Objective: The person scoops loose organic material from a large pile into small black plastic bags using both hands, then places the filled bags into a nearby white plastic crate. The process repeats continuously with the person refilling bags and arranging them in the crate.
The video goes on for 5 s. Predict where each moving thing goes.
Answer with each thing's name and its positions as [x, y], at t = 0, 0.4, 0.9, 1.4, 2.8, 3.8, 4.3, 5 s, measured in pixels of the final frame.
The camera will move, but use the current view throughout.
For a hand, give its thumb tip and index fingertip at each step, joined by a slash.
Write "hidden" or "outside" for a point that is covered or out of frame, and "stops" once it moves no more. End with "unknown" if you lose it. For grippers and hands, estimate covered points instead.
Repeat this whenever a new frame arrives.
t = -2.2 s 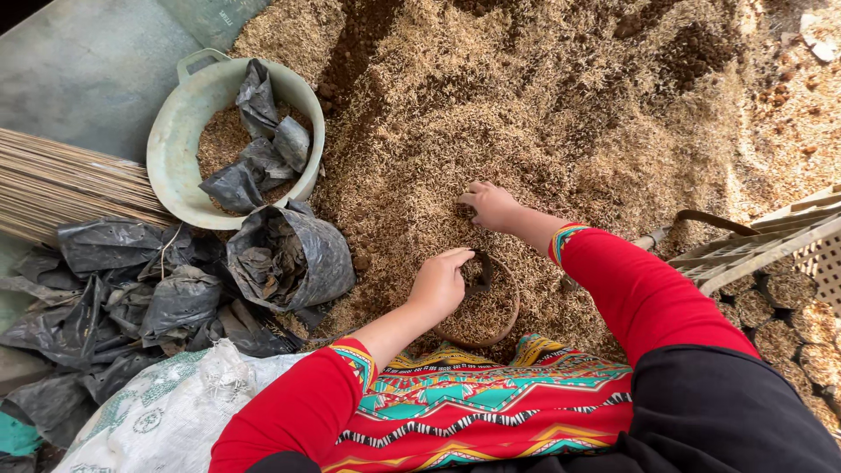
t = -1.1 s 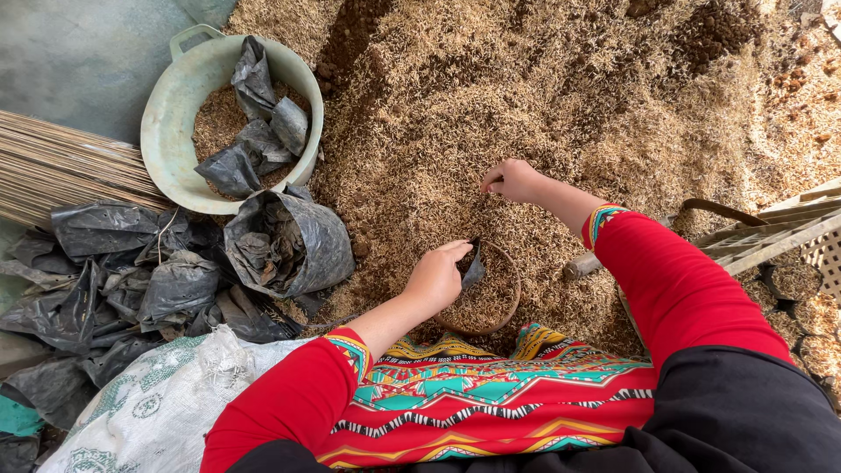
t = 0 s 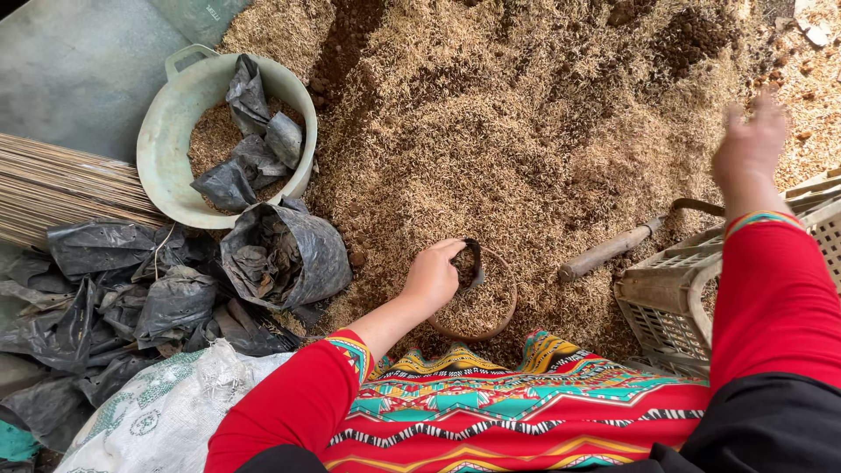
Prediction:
small black plastic bag: [469, 263] [476, 261] [469, 261] [458, 264] [451, 263] [470, 270] [459, 261] [467, 265]
left hand: [447, 264]/[464, 245] [452, 265]/[467, 243] [449, 261]/[463, 240] [445, 265]/[451, 250] [440, 262]/[444, 251] [448, 262]/[462, 249] [443, 260]/[450, 252] [452, 274]/[453, 263]
right hand: [729, 139]/[719, 112] [490, 206]/[497, 182] [459, 212]/[457, 205] [485, 276]/[479, 271] [471, 266]/[448, 240] [464, 227]/[461, 216] [473, 260]/[451, 243] [469, 227]/[467, 224]

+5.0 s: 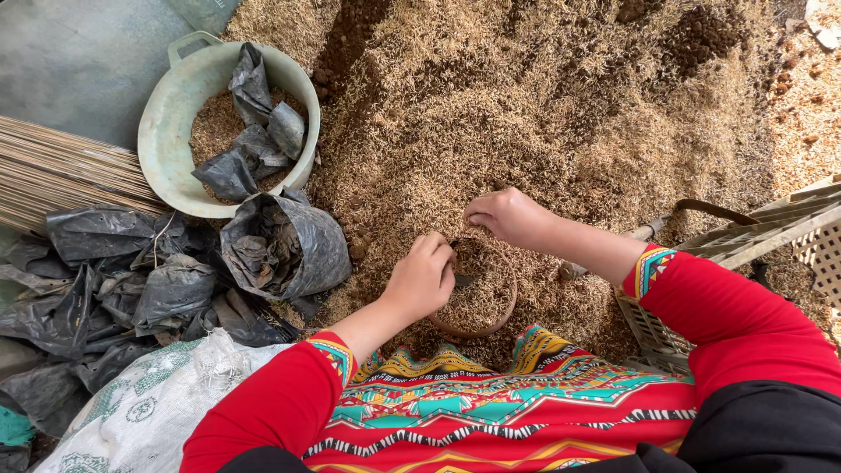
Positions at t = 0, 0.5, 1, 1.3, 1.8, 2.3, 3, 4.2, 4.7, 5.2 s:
left hand: [451, 271]/[452, 260] [450, 280]/[457, 274] [450, 252]/[448, 247] [450, 254]/[450, 252] [453, 253]/[452, 253] [453, 251]/[452, 245] [450, 281]/[460, 275] [457, 271]/[469, 255] [452, 249]/[457, 240] [453, 268]/[435, 289]
right hand: [469, 223]/[468, 220] [462, 233]/[480, 228] [477, 271]/[461, 266] [513, 203]/[506, 198] [510, 188]/[507, 182] [482, 198]/[483, 188] [511, 187]/[505, 186] [528, 186]/[529, 185] [582, 170]/[566, 162] [530, 231]/[542, 217]

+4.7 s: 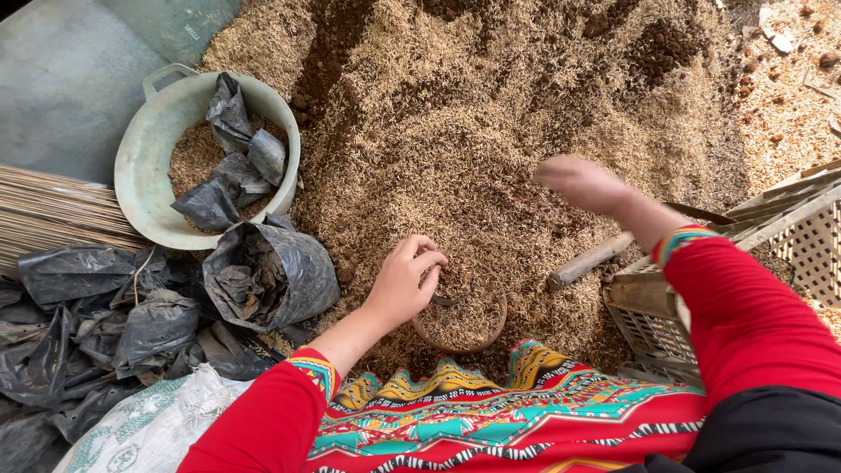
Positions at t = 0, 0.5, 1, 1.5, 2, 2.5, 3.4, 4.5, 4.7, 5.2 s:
left hand: [437, 270]/[442, 261] [441, 287]/[425, 309] [436, 289]/[429, 304] [434, 274]/[422, 280] [431, 269]/[430, 271] [436, 295]/[433, 313] [438, 297]/[444, 313] [416, 259]/[405, 260] [438, 286]/[425, 292] [437, 285]/[428, 296]
right hand: [562, 180]/[546, 173] [516, 244]/[526, 229] [444, 226]/[450, 193] [460, 252]/[441, 240] [461, 291]/[440, 281] [459, 271]/[444, 253] [462, 302]/[439, 291] [459, 286]/[450, 272] [467, 296]/[445, 287] [474, 314]/[446, 307]

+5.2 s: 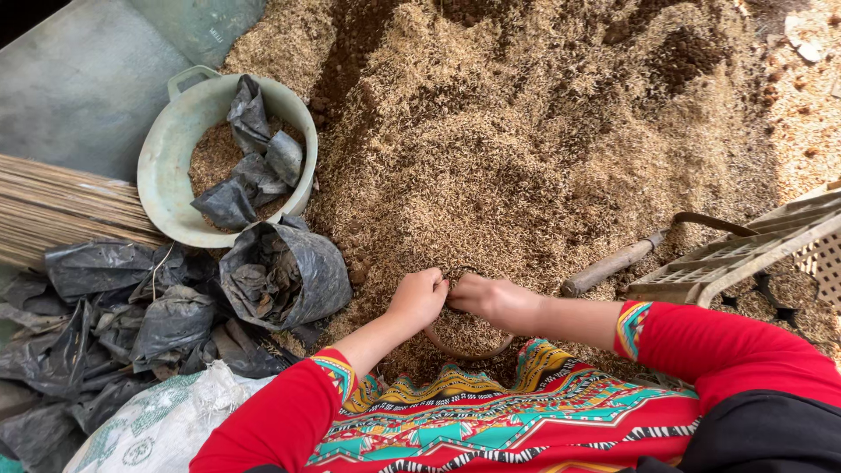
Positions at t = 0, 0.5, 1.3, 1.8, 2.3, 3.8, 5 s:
small black plastic bag: [453, 286] [464, 288] [455, 290] [466, 299] [458, 282] outside hidden
left hand: [448, 281]/[438, 291] [456, 298]/[453, 320] [456, 299]/[462, 309] [459, 302]/[461, 316] [448, 269]/[433, 288] [731, 332]/[758, 290] [575, 283]/[564, 281]
right hand: [483, 310]/[456, 302] [490, 251]/[484, 246] [472, 283]/[448, 276] [477, 292]/[455, 289] [464, 268]/[467, 267] outside [804, 267]/[796, 270]

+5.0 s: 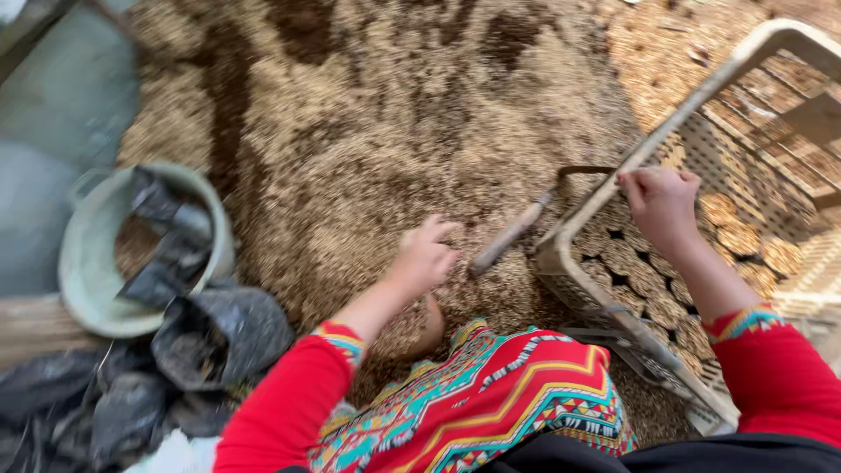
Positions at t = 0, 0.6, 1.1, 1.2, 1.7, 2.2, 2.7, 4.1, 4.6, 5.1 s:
small black plastic bag: hidden hidden [181, 314] [181, 293] [305, 231] [328, 251] [318, 235] [292, 245] [309, 247] [331, 253]
small black plastic bag: hidden hidden hidden hidden [263, 288] [229, 329] stops
left hand: [454, 258]/[447, 260] [160, 366]/[159, 357] [168, 318]/[161, 328] [168, 304]/[161, 315] [257, 262]/[259, 270] [304, 251]/[297, 234] [313, 244]/[303, 238] [276, 255]/[279, 241] [292, 259]/[298, 237] [310, 258]/[317, 242]
right hand: [624, 179]/[623, 184] [382, 240]/[363, 235] [349, 261]/[329, 264] [329, 271]/[319, 269] [318, 217]/[318, 220] [342, 241]/[338, 246] [323, 239]/[324, 214] [330, 295]/[331, 290] [376, 206]/[372, 189] [384, 218]/[393, 217]

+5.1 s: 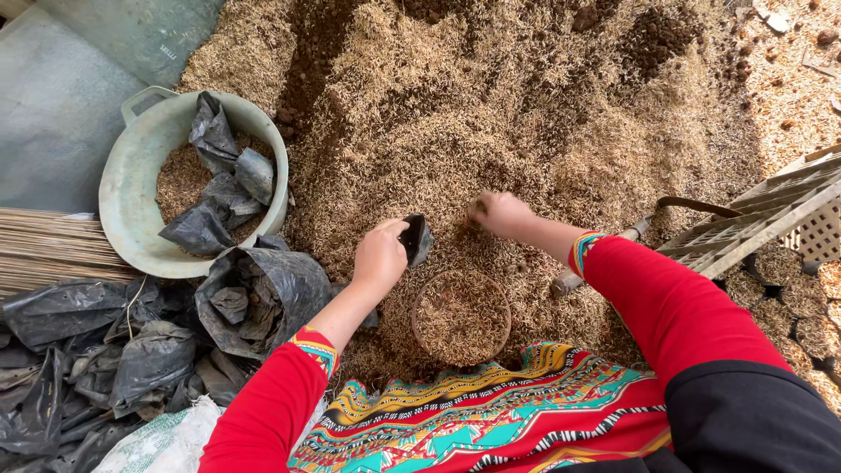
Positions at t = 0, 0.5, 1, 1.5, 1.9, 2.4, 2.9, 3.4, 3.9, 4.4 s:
left hand: [395, 241]/[404, 225] [398, 249]/[404, 232] [411, 249]/[412, 232] [401, 246]/[409, 238] [403, 252]/[413, 228] [397, 251]/[405, 230] [395, 247]/[408, 231] [397, 252]/[406, 238] [401, 254]/[410, 229] [412, 260]/[407, 227]
right hand: [474, 213]/[479, 213] [452, 260]/[442, 247] [412, 235]/[405, 221] [473, 244]/[491, 210] [445, 235]/[442, 226] [448, 245]/[429, 249] [457, 268]/[463, 241] [415, 241]/[413, 232] [446, 255]/[433, 221] [433, 241]/[433, 239]

